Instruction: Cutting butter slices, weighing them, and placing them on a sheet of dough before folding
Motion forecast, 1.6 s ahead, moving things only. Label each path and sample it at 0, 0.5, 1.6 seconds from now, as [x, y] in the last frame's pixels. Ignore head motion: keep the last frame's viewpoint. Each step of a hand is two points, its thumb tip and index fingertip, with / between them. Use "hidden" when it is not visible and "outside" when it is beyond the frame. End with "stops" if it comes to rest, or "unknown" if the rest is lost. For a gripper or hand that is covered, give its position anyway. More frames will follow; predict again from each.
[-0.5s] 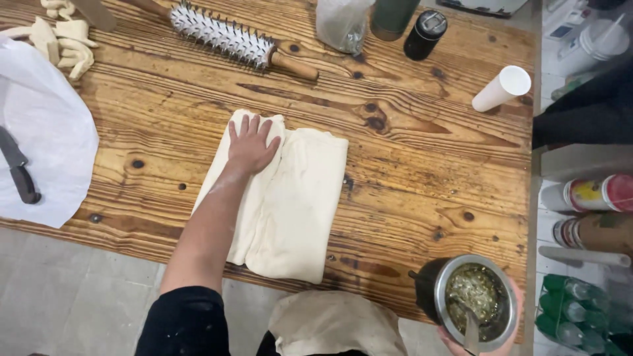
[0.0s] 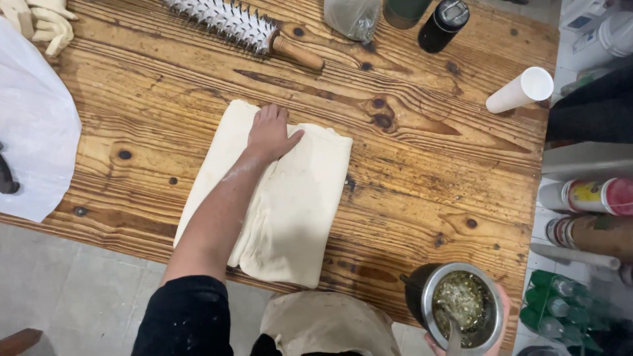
left hand: [303, 134]/[285, 114] [302, 128]/[292, 112] [263, 121]/[255, 111]

